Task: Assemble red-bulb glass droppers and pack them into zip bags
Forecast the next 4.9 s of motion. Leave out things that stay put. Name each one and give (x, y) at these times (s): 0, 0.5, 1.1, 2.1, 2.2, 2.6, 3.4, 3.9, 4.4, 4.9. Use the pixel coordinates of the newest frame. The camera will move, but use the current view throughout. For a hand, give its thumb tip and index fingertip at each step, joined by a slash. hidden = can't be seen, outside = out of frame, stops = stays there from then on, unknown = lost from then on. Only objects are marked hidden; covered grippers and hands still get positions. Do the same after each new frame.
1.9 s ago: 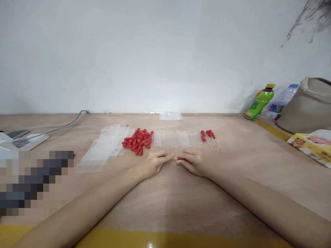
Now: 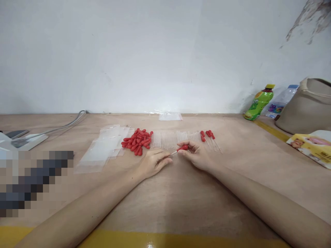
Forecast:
red rubber bulb: (184, 148) (207, 124) (206, 133) stops
clear glass dropper tube: (173, 153) (210, 135) hidden (211, 144) stops
red rubber bulb: (203, 139) (203, 139) (203, 139) (181, 156) (181, 155) (183, 153) (185, 149) (181, 152) (182, 156) (182, 155)
clear glass dropper tube: hidden hidden hidden hidden hidden (162, 141) (163, 144) (168, 152) (170, 155) (170, 154)
left hand: (171, 160)/(173, 155) (171, 159)/(173, 157) (170, 160)/(171, 162) (157, 142)/(155, 143) (160, 140)/(158, 139) (166, 134)/(159, 133) (163, 145)/(164, 145) (167, 154)/(171, 151) (167, 156)/(174, 155) (168, 157)/(172, 152)
right hand: (179, 151)/(178, 145) (205, 127)/(206, 126) (204, 135)/(205, 136) (183, 156)/(184, 156) (183, 156)/(183, 155) (182, 155)/(177, 152) (185, 150)/(178, 146) (181, 154)/(174, 151) (180, 157)/(175, 155) (180, 157)/(177, 156)

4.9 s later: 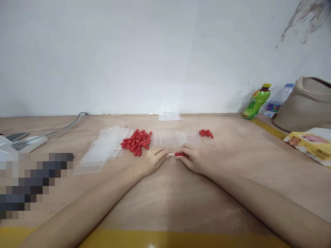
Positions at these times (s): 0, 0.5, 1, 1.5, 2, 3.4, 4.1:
red rubber bulb: (179, 154) (181, 156) (180, 157) (185, 139) (208, 124) hidden hidden
clear glass dropper tube: (169, 154) (169, 156) (170, 157) (176, 148) (210, 137) hidden hidden
clear glass dropper tube: hidden hidden hidden hidden hidden (193, 131) (179, 155)
left hand: (167, 157)/(171, 152) (166, 158)/(169, 155) (168, 159)/(171, 157) (170, 160)/(172, 152) (170, 158)/(172, 157) (150, 142)/(148, 141) (145, 138)/(144, 140)
right hand: (178, 156)/(176, 156) (179, 157)/(176, 157) (177, 159)/(174, 159) (180, 142)/(181, 137) (206, 126)/(208, 125) (196, 136)/(197, 140) (187, 154)/(181, 154)

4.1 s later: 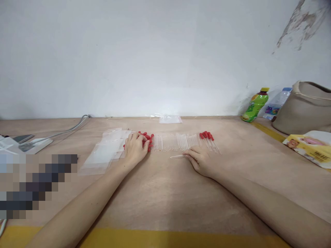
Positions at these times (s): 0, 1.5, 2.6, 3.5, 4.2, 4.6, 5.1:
red rubber bulb: (144, 141) (170, 161) (167, 159) (167, 160) (209, 134) stops
clear glass dropper tube: (180, 156) (180, 160) (180, 158) (178, 160) (215, 143) hidden hidden
left hand: (147, 140)/(146, 142) (172, 161)/(174, 162) (171, 160)/(172, 159) (173, 163)/(173, 160) (171, 162)/(173, 159) (171, 163)/(173, 160) (164, 152)/(162, 154)
right hand: (188, 156)/(182, 156) (184, 159)/(179, 160) (185, 158)/(185, 160) (181, 159)/(184, 166) (207, 138)/(211, 145) (205, 139)/(210, 145) unknown

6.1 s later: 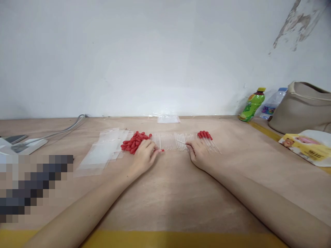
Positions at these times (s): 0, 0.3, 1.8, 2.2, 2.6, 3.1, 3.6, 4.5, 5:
red rubber bulb: (161, 150) (165, 159) (165, 158) (164, 160) (163, 157) (163, 158) (164, 159) (175, 144) (212, 132)
clear glass dropper tube: (183, 143) (181, 146) (177, 158) (177, 159) (176, 157) (176, 157) (175, 159) (187, 147) (217, 140)
left hand: (159, 150)/(157, 152) (167, 160)/(168, 158) (169, 159)/(170, 160) (170, 162)/(170, 162) (169, 159)/(169, 158) (168, 159)/(168, 159) (168, 161)/(169, 161) (167, 160)/(167, 149) (168, 163)/(163, 163)
right hand: (189, 146)/(186, 146) (187, 150)/(181, 147) (181, 157)/(179, 158) (179, 159)/(180, 162) (178, 157)/(177, 158) (179, 157)/(177, 158) (176, 158)/(177, 162) (188, 147)/(190, 151) (212, 138)/(216, 143)

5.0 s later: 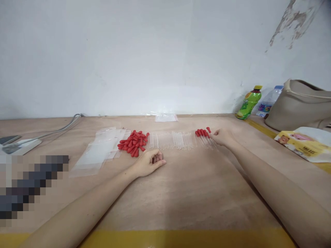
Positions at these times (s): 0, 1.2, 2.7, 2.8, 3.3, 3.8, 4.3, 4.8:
red rubber bulb: hidden hidden hidden hidden (137, 134) (136, 132) (160, 156) (161, 155)
clear glass dropper tube: hidden hidden (182, 140) (177, 146) (174, 146) (176, 147) (177, 149) (174, 154)
left hand: (165, 162)/(161, 162) (165, 161)/(163, 158) (139, 135)/(136, 136) (141, 135)/(135, 136) (141, 132)/(135, 136) (138, 132)/(134, 129) (162, 158)/(164, 157) (163, 156)/(165, 156)
right hand: (209, 136)/(213, 141) (208, 140)/(209, 140) (187, 142)/(187, 143) (183, 146)/(183, 149) (182, 150)/(174, 147) (181, 150)/(176, 149) (181, 150)/(176, 149) (177, 156)/(172, 153)

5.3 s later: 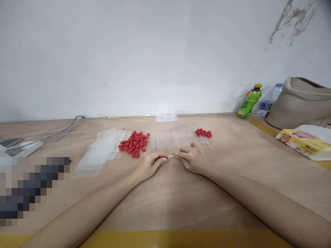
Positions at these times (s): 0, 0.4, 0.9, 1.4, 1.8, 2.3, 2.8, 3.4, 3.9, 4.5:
red rubber bulb: (163, 158) (163, 158) (162, 159) (162, 159) (161, 160) (161, 160) (206, 122) (209, 133) stops
clear glass dropper tube: (174, 156) (174, 157) (175, 158) (174, 157) (173, 159) (173, 158) (211, 133) (215, 141) hidden hidden
left hand: (166, 158)/(167, 159) (164, 158)/(167, 158) (167, 161)/(166, 158) (166, 161)/(167, 158) (167, 161)/(168, 159) (167, 161)/(168, 159) (165, 161)/(166, 151) (165, 161)/(166, 156) (165, 160)/(166, 156) (150, 145)/(147, 149)
right hand: (180, 155)/(173, 155) (179, 156)/(173, 156) (178, 159)/(174, 158) (178, 157)/(177, 160) (175, 158)/(175, 162) (173, 158)/(175, 165) (206, 131)/(208, 135) (209, 138)/(213, 140) (199, 141)/(201, 146) (194, 138)/(195, 140)

